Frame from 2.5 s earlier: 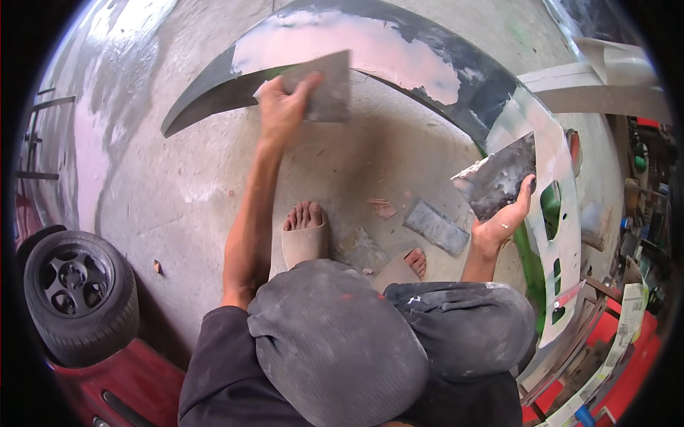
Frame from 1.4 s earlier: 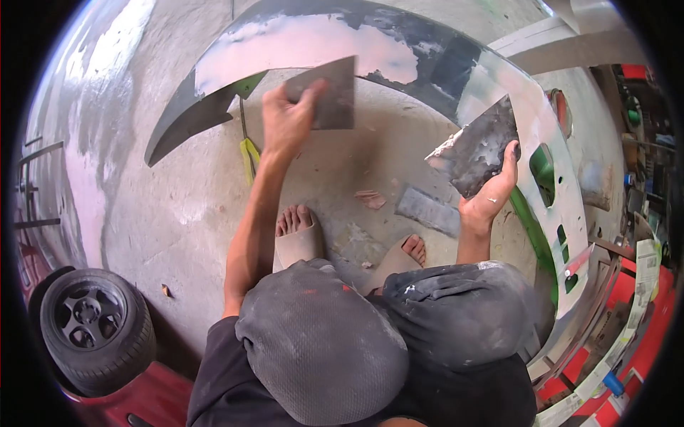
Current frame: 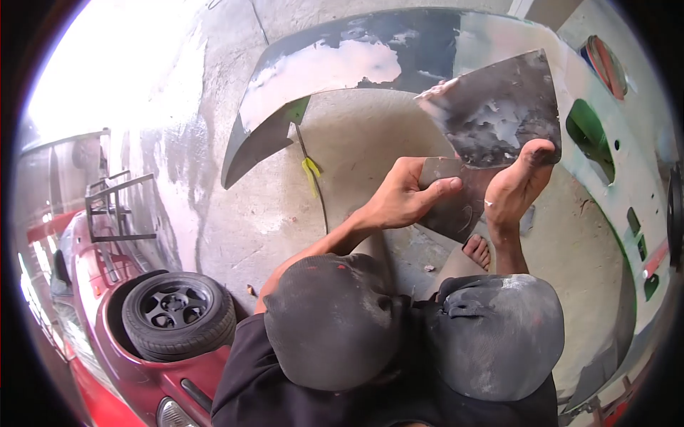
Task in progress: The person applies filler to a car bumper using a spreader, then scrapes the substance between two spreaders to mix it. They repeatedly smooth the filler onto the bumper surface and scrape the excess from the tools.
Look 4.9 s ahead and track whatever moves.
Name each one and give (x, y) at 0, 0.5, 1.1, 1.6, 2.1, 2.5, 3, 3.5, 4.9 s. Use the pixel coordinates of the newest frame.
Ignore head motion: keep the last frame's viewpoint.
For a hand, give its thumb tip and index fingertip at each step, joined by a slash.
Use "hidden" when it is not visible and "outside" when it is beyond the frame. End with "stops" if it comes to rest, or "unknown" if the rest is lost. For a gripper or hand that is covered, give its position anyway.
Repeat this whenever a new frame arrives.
small gray metal spreader: (453, 196) (382, 208) (219, 240) (207, 131) (243, 105) (246, 105) (257, 90) (263, 89) (307, 64)
large dark filler-stained spreader: (499, 109) (554, 126) (507, 123) (510, 131) (517, 135) (518, 135) (515, 133) (514, 133) (520, 136)
left hand: (455, 186)/(457, 186) (364, 196)/(371, 194) (215, 251)/(224, 239) (201, 118)/(206, 114) (235, 91)/(236, 98) (238, 94)/(236, 103) (252, 80)/(252, 81) (255, 82)/(254, 82) (305, 55)/(306, 53)
right hand: (534, 141)/(519, 140) (591, 155)/(570, 160) (562, 133)/(547, 118) (569, 143)/(551, 124) (572, 152)/(559, 135) (572, 152)/(557, 131) (569, 148)/(553, 133) (567, 148)/(552, 131) (567, 154)/(557, 141)

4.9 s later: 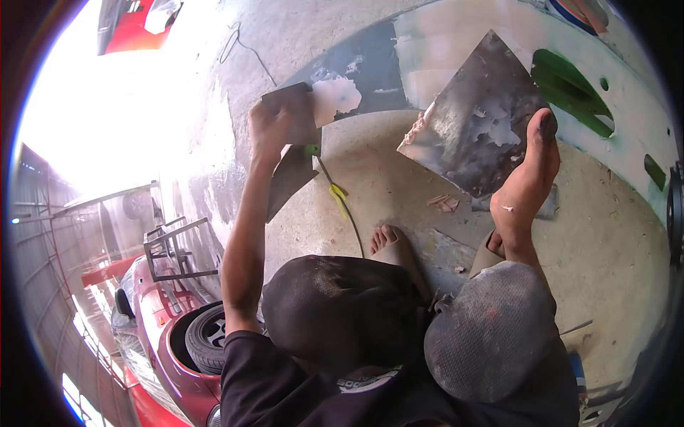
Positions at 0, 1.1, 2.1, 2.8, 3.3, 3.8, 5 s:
small gray metal spreader: (290, 113) (314, 263) (322, 193) (350, 171) (344, 164) (357, 148) (480, 194)
large dark filler-stained spreader: (477, 120) (496, 97) (304, 128) (311, 115) (310, 111) (319, 79) (452, 27)
car bumper with pink filler patches: (400, 62) (400, 62) (400, 62) (404, 40) (383, 50) (423, 53) (354, 82)
left hand: (285, 107)/(287, 104) (315, 272)/(325, 272) (323, 208)/(328, 193) (257, 157)/(265, 153) (250, 147)/(266, 152) (323, 55)/(300, 47) (259, 172)/(252, 172)
right hand: (530, 119)/(527, 107) (494, 86)/(487, 103) (284, 109)/(304, 115) (292, 95)/(309, 103) (292, 85)/(304, 97) (300, 50)/(311, 65) outside/(434, 29)

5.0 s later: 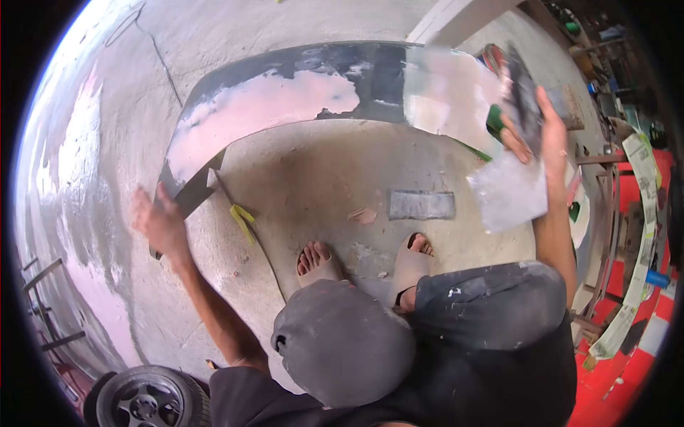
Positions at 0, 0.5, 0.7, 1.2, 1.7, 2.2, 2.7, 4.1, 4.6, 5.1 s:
small gray metal spreader: (510, 192) (500, 207) (505, 201) (420, 200) (320, 169) (287, 145) (286, 145) (293, 140) (405, 211) (285, 134)
large dark filler-stained spreader: (520, 101) (514, 120) (514, 117) (500, 77) (463, 70) (461, 74) (454, 76) (428, 66) (443, 65) (447, 68)
left hand: (168, 179)/(153, 180) (454, 234)/(468, 171) (496, 233)/(516, 180) (406, 206)/(409, 195) (317, 160)/(311, 162) (281, 133)/(267, 124) (281, 133)/(267, 123) (290, 127)/(274, 118) (410, 204)/(409, 183) (276, 121)/(269, 118)
right hand: (536, 89)/(508, 95) (535, 115)/(517, 130) (544, 129)/(524, 139) (540, 100)/(508, 94) (517, 77)/(485, 82) (515, 75)/(486, 66) (507, 73)/(479, 62) (474, 60)/(450, 52) (490, 58)/(462, 50) (498, 56)/(480, 51)

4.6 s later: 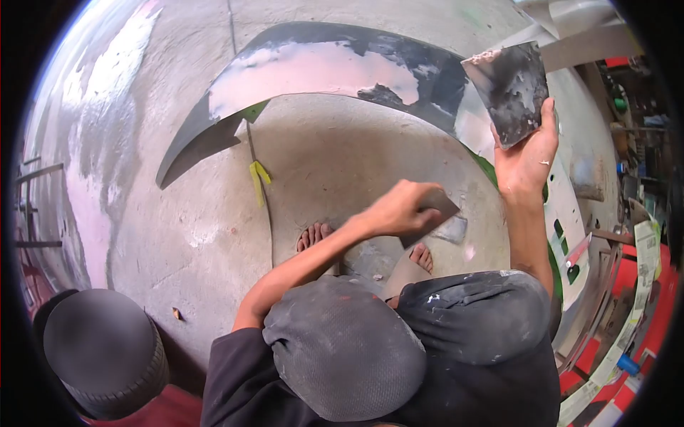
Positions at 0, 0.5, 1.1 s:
small gray metal spreader: (430, 217) (340, 104) (355, 249)
large dark filler-stained spreader: (510, 91) (514, 94) (501, 158)
left hand: (436, 211)/(441, 191) (337, 88)/(329, 83) (345, 258)/(375, 246)
right hand: (553, 99)/(530, 84) (561, 99)/(546, 90) (538, 151)/(521, 143)

